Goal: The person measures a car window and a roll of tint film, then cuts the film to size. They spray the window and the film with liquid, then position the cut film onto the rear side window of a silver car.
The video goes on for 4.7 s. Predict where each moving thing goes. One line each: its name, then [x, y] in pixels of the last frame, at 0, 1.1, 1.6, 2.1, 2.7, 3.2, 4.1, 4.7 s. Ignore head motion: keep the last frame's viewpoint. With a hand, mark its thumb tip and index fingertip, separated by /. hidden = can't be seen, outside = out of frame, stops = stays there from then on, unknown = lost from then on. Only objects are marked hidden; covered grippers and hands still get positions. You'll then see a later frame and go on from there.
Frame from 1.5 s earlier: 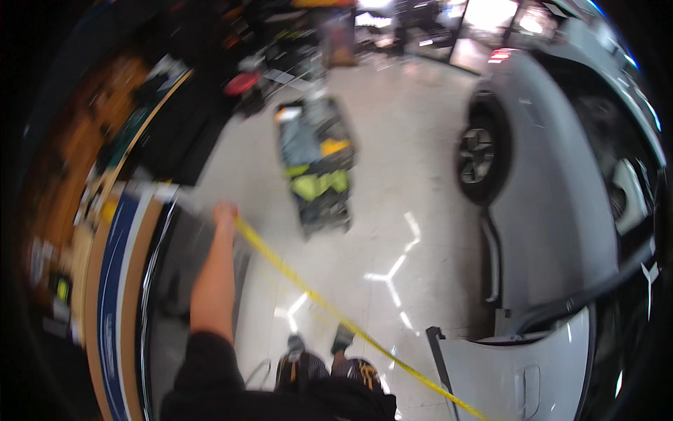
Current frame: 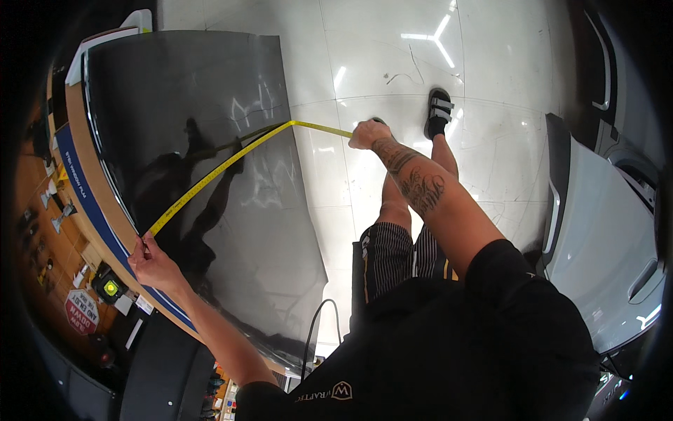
yellow tape measure with orange case: [276, 131] [273, 43] [176, 8] outside [146, 137] [161, 120] [168, 110] [172, 107]
left hand: [147, 233]/[138, 237] [72, 346]/[68, 338] unknown
right hand: [360, 142]/[362, 137] [507, 135]/[510, 133] [589, 48]/[564, 19] unknown

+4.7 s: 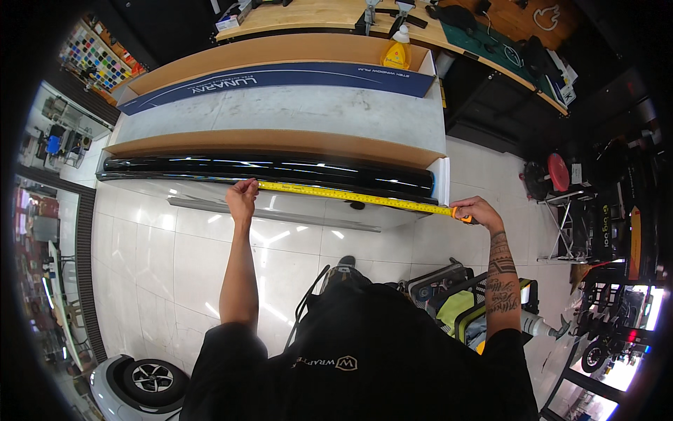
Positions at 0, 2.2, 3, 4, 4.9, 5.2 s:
yellow tape measure with orange case: [364, 199] [473, 348] hidden hidden hidden hidden
slim silver utility knife: hidden hidden [287, 238] [276, 201] [266, 201] [266, 202]
left hand: [255, 181]/[254, 180] [242, 198]/[251, 182] [248, 187]/[252, 178] [255, 179]/[263, 174] [253, 181]/[260, 176] [249, 193]/[252, 188]
right hand: [460, 216]/[453, 207] [505, 361]/[504, 361] [282, 246]/[281, 238] [276, 208]/[279, 205] [269, 206]/[270, 204] [264, 211]/[267, 210]

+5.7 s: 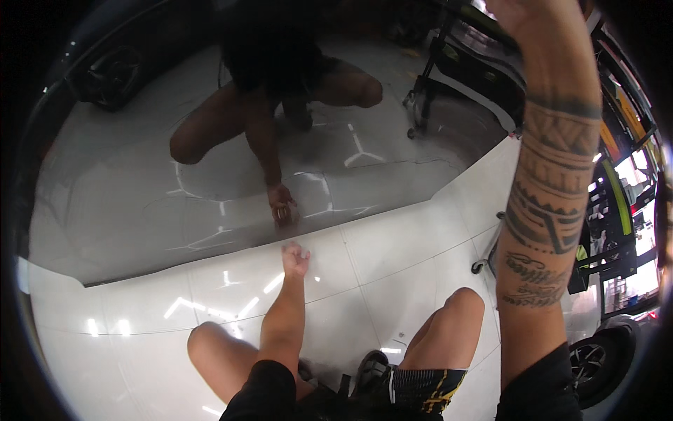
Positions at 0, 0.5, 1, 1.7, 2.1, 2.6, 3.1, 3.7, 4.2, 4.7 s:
slim silver utility knife: outside outside outside [401, 4] [369, 84] [335, 151] [319, 196] [314, 233] [323, 285] [442, 171]
dark tint film sheet: [400, 105] [428, 89] [423, 130] [405, 171] [437, 141] [408, 142] [390, 162] [385, 171] [396, 129] [396, 129]
left hand: [294, 246]/[289, 241] [309, 237]/[309, 238] [312, 265]/[313, 262] [314, 277]/[313, 272] [315, 276]/[316, 272] [316, 275]/[318, 272] [314, 263]/[314, 260] [304, 265]/[305, 259] [293, 291]/[295, 288] [354, 14]/outside

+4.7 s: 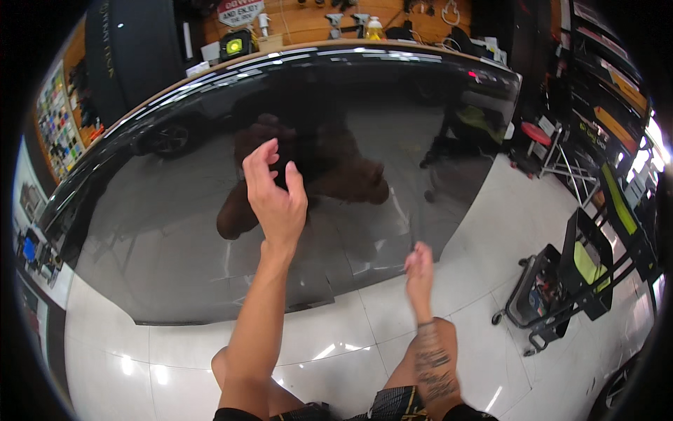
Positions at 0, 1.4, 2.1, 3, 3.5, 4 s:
slim silver utility knife: [413, 238] outside [287, 20] [277, 20] [278, 16] [291, 11]
dark tint film sheet: [400, 168] [419, 99] [413, 93] [419, 97] [415, 93] [417, 92]
left hand: [291, 167]/[278, 145] [295, 61]/[303, 69] [303, 68]/[311, 78] [300, 78]/[311, 82] [300, 74]/[310, 80] [296, 70]/[305, 78]
right hand: [412, 259]/[410, 251] outside [305, 8]/[310, 8] [282, 14]/[286, 11] [282, 11]/[280, 11] [303, 2]/[303, 6]

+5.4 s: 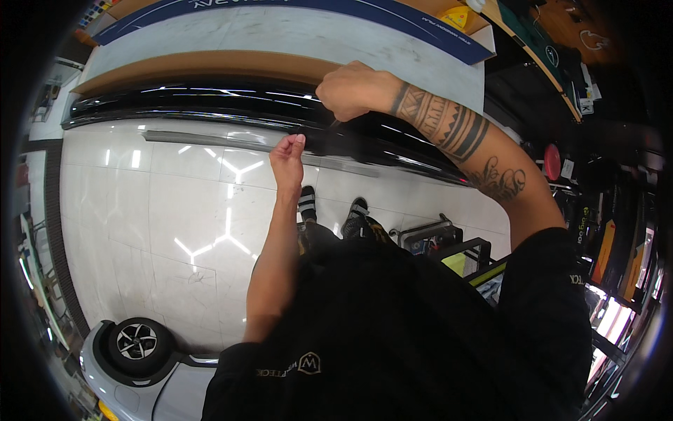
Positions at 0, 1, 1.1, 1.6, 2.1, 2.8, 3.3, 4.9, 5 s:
slim silver utility knife: [334, 123] [424, 151] [430, 153] [474, 173] [518, 196] hidden hidden hidden hidden
dark tint film sheet: [373, 158] [387, 160] [388, 160] [389, 163] [389, 170] [347, 288] [312, 416] outside outside
left hand: [303, 136]/[304, 138] [297, 136]/[301, 139] [295, 136]/[298, 139] [291, 136]/[294, 138] [298, 164]/[301, 163] [210, 358]/[210, 340] outside outside outside
right hand: [351, 108]/[351, 106] [439, 142]/[443, 143] [446, 145]/[450, 145] [489, 166]/[490, 166] [526, 209]/[528, 214] [478, 285]/[481, 286] [350, 368]/[311, 334] outside outside

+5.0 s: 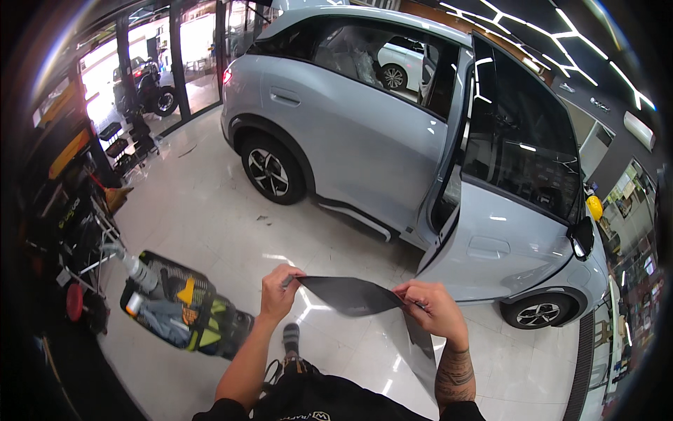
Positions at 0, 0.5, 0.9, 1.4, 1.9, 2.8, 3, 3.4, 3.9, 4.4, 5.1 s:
dark tint film sheet: [360, 310] [304, 198] [258, 159] [231, 197] [220, 247] [248, 177] [256, 158] [249, 137] [237, 127] [255, 149] [280, 161]
translucent spray bottle: [139, 273] [139, 273] [139, 273] [139, 273] [139, 273] [304, 76] [370, 83] [363, 112] [368, 135] [229, 268] [187, 276]
silver car front door: [510, 216] [499, 191] [478, 194] hidden hidden [477, 146] stops
left hand: [305, 277]/[305, 274] [295, 170]/[289, 165] [257, 151]/[250, 152] [253, 180]/[243, 184] [250, 201]/[247, 204] [242, 159]/[235, 162] [238, 143]/[231, 145] [231, 114]/[223, 116] [240, 119]/[235, 117] [264, 142]/[263, 137] [289, 135]/[287, 128]
right hand: [403, 305]/[407, 303] [467, 214]/[486, 211] [455, 187]/[474, 187] [304, 135]/[302, 139] [133, 265]/[116, 240] [307, 54]/[310, 38] [382, 57]/[389, 46] [378, 85]/[389, 73] [383, 99]/[394, 89] [229, 257]/[223, 272] [180, 273]/[172, 290]

